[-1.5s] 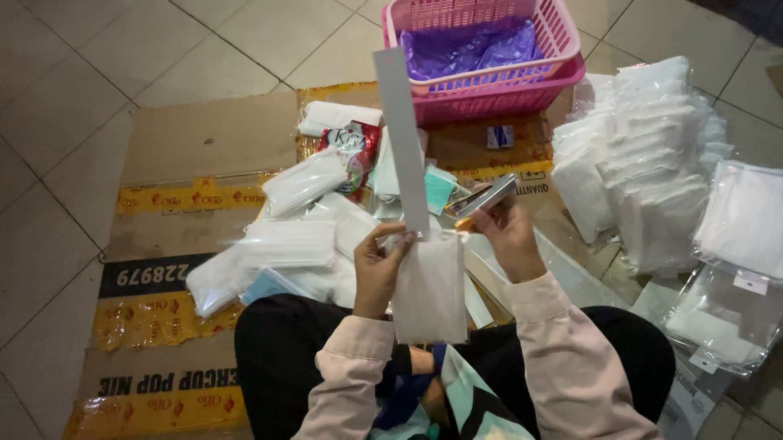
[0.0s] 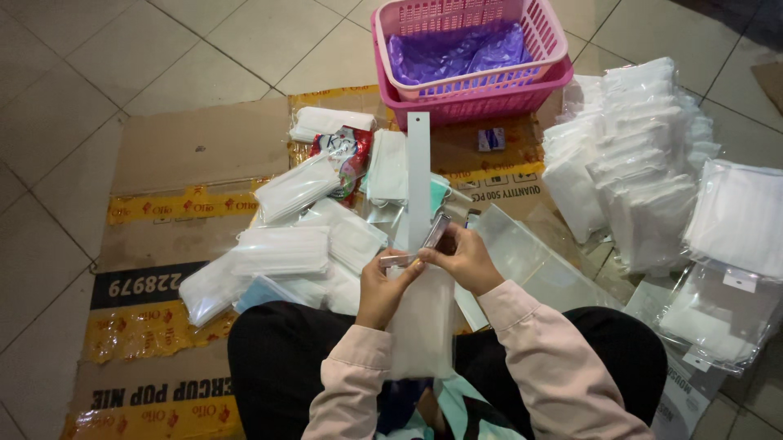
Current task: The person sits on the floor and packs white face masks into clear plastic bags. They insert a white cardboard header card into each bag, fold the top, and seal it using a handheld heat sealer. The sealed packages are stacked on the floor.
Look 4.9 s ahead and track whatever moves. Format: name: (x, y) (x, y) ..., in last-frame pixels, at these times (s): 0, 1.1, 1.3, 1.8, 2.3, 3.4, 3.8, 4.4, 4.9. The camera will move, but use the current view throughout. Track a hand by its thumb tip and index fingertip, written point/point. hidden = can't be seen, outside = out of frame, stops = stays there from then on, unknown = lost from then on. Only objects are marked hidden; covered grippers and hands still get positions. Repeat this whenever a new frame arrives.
metal stapler with yellow tip: (434, 235) (439, 268) (436, 266) hidden hidden hidden hidden hidden hidden
white cardboard header strip: (418, 177) (362, 188) stops
clear bag of white masks: (422, 320) (404, 291) (404, 291) (404, 291) (404, 291) hidden hidden hidden hidden
clear bag of white masks: (297, 187) (293, 186) (295, 180) (366, 177) (406, 237) (414, 276) (422, 293) (406, 288) (415, 302)
left hand: (426, 265)/(413, 261) (334, 217)/(328, 200) (324, 212)/(311, 189) (381, 239)/(372, 205) (371, 211)/(343, 191) (403, 230)/(403, 224) (406, 230)/(407, 240) (395, 237)/(399, 228) (387, 234)/(399, 224)
right hand: (412, 253)/(427, 245) (429, 287)/(449, 274) (430, 280)/(447, 270) (383, 266)/(411, 199) (421, 238)/(421, 227) (431, 221)/(430, 229) (428, 219)/(424, 238) (437, 223)/(426, 213) (453, 224)/(432, 217)

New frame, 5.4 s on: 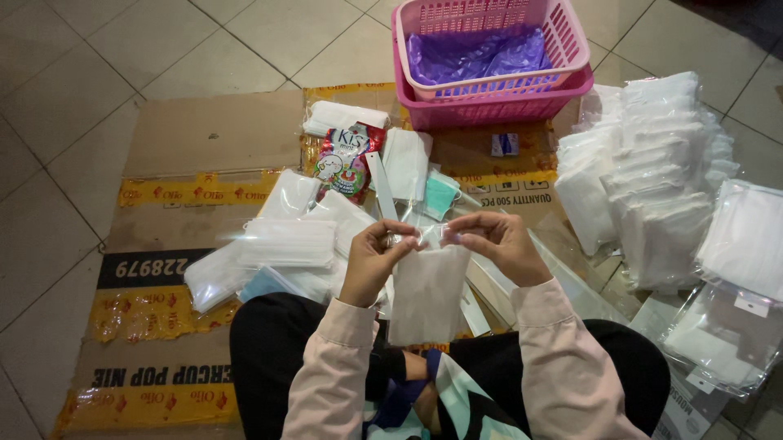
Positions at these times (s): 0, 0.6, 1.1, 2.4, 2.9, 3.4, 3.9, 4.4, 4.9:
metal stapler with yellow tip: hidden hidden hidden hidden hidden (450, 280) (442, 271) (463, 215) (449, 223)
white cardboard header strip: (380, 187) (380, 187) (380, 187) (387, 198) (402, 171) (304, 178) (304, 169) (449, 172) (457, 173)
clear bag of white masks: (427, 291) (431, 292) (434, 292) (457, 271) (426, 283) (384, 254) (381, 256) (418, 280) (420, 283)
left hand: (418, 237)/(415, 227) (416, 235)/(411, 207) (409, 233)/(422, 229) (396, 247)/(398, 239) (407, 236)/(406, 222) (342, 224)/(334, 219) (344, 221)/(333, 216) (418, 238)/(415, 229) (433, 250)/(424, 230)
right hand: (459, 239)/(446, 226) (456, 236)/(449, 213) (463, 232)/(450, 230) (458, 215)/(464, 214) (419, 236)/(424, 231) (446, 256)/(455, 258) (437, 281)/(446, 263) (451, 228)/(457, 204) (431, 243)/(443, 234)

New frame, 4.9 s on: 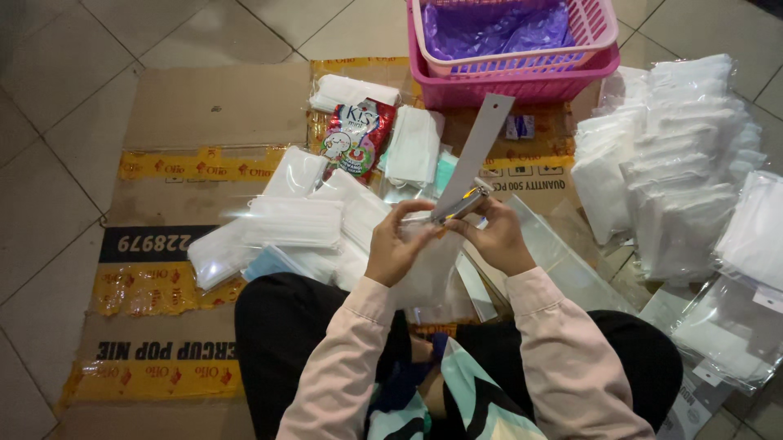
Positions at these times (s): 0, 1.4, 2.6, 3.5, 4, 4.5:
metal stapler with yellow tip: (461, 205) (453, 252) hidden hidden hidden hidden
white cardboard header strip: (475, 153) (363, 189) stops
clear bag of white masks: (428, 266) (434, 315) stops
clear bag of white masks: (294, 224) (294, 224) (391, 177) (429, 263) (435, 283) (446, 296)
left hand: (444, 233)/(435, 211) (349, 216)/(347, 192) (352, 191)/(324, 194) (418, 227)/(418, 225) (419, 227)/(423, 225) (424, 227)/(424, 231)
right hand: (442, 225)/(454, 216) (445, 273)/(463, 259) (419, 242)/(414, 218) (437, 232)/(430, 223) (449, 220)/(441, 230) (457, 216)/(448, 230)

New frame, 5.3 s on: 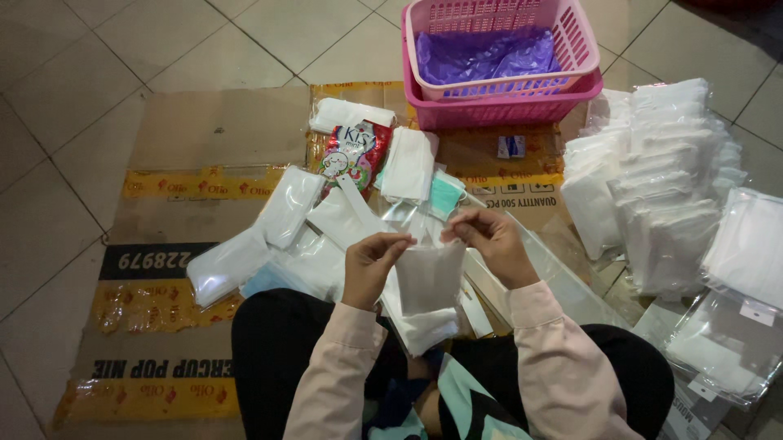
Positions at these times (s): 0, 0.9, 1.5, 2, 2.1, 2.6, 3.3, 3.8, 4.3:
white cardboard header strip: (358, 205) (358, 205) (358, 205) (358, 205) (358, 205) (358, 205) (361, 212) (409, 166) (394, 175)
clear bag of white masks: (429, 328) (429, 328) (429, 328) hidden hidden hidden (409, 292) hidden hidden
clear bag of white masks: (429, 276) (428, 294) (429, 276) (429, 290) (429, 290) (428, 289) (473, 263) (437, 277) (429, 276)
left hand: (413, 242)/(410, 235) (401, 234)/(412, 227) (395, 234)/(414, 234) (409, 238)/(409, 223) (409, 237)/(409, 224) (407, 245)/(408, 240) (375, 251)/(367, 242) (402, 233)/(416, 220) (400, 228)/(391, 223)
right hand: (449, 226)/(444, 222) (457, 229)/(444, 217) (465, 235)/(450, 227) (449, 242)/(442, 223) (449, 242)/(440, 226) (455, 239)/(439, 235) (485, 206)/(489, 210) (441, 229)/(446, 228) (441, 219)/(451, 210)

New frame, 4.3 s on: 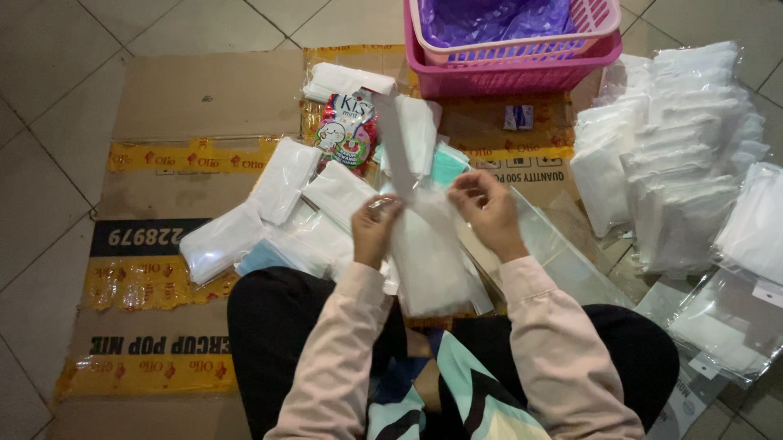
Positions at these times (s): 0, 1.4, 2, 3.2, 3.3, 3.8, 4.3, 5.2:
metal stapler with yellow tip: hidden (515, 171) (473, 197) (497, 196) (512, 180) (459, 246) (455, 247) hidden
white cardboard header strip: (394, 147) (463, 150) (486, 154) (503, 139) (481, 122) (392, 176) (384, 177) (384, 177)
clear bag of white masks: (431, 254) (425, 264) (435, 278) (443, 265) (433, 260) (413, 263) (427, 304) (427, 304)
clear bag of white masks: (340, 196) (340, 196) (340, 196) (340, 196) (340, 196) (340, 196) (321, 211) (269, 260)
left hand: (400, 204)/(391, 199) (428, 210)/(425, 200) (439, 211)/(439, 203) (436, 261)/(421, 233) (428, 254)/(416, 233) (406, 253)/(383, 243) (343, 214)/(309, 206) (365, 237)/(356, 235)
right hand: (444, 194)/(454, 185) (494, 188)/(504, 172) (449, 223)/(461, 214) (474, 214)/(488, 208) (497, 195)/(504, 194) (449, 262)/(472, 256) (448, 257)/(467, 256) (417, 229)/(414, 206)

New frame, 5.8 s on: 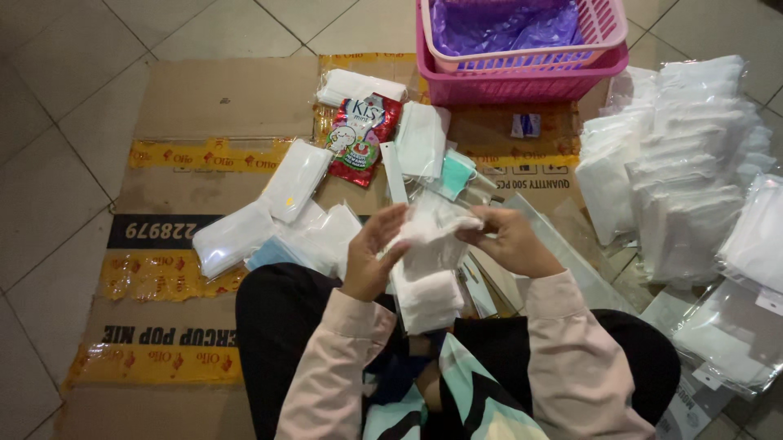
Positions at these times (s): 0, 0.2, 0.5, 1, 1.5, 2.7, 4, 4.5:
white cardboard header strip: (394, 174) (394, 174) (394, 174) (394, 174) (394, 174) (394, 174) (440, 145) (426, 171)
clear bag of white masks: (431, 238) (435, 239) (435, 247) (442, 254) (442, 280) (426, 271) (447, 247) (442, 258)
left hand: (409, 238)/(402, 207) (417, 228)/(418, 215) (429, 234)/(429, 228) (426, 229)/(431, 226) (407, 225)/(422, 214) (399, 240)/(413, 233) (409, 189)/(444, 195) (428, 215)/(420, 203)
right hand: (458, 235)/(454, 224) (461, 229)/(454, 205) (457, 222)/(454, 224) (471, 210)/(459, 214) (478, 219)/(460, 211) (463, 232)/(446, 231) (455, 208)/(458, 204) (446, 204)/(454, 194)

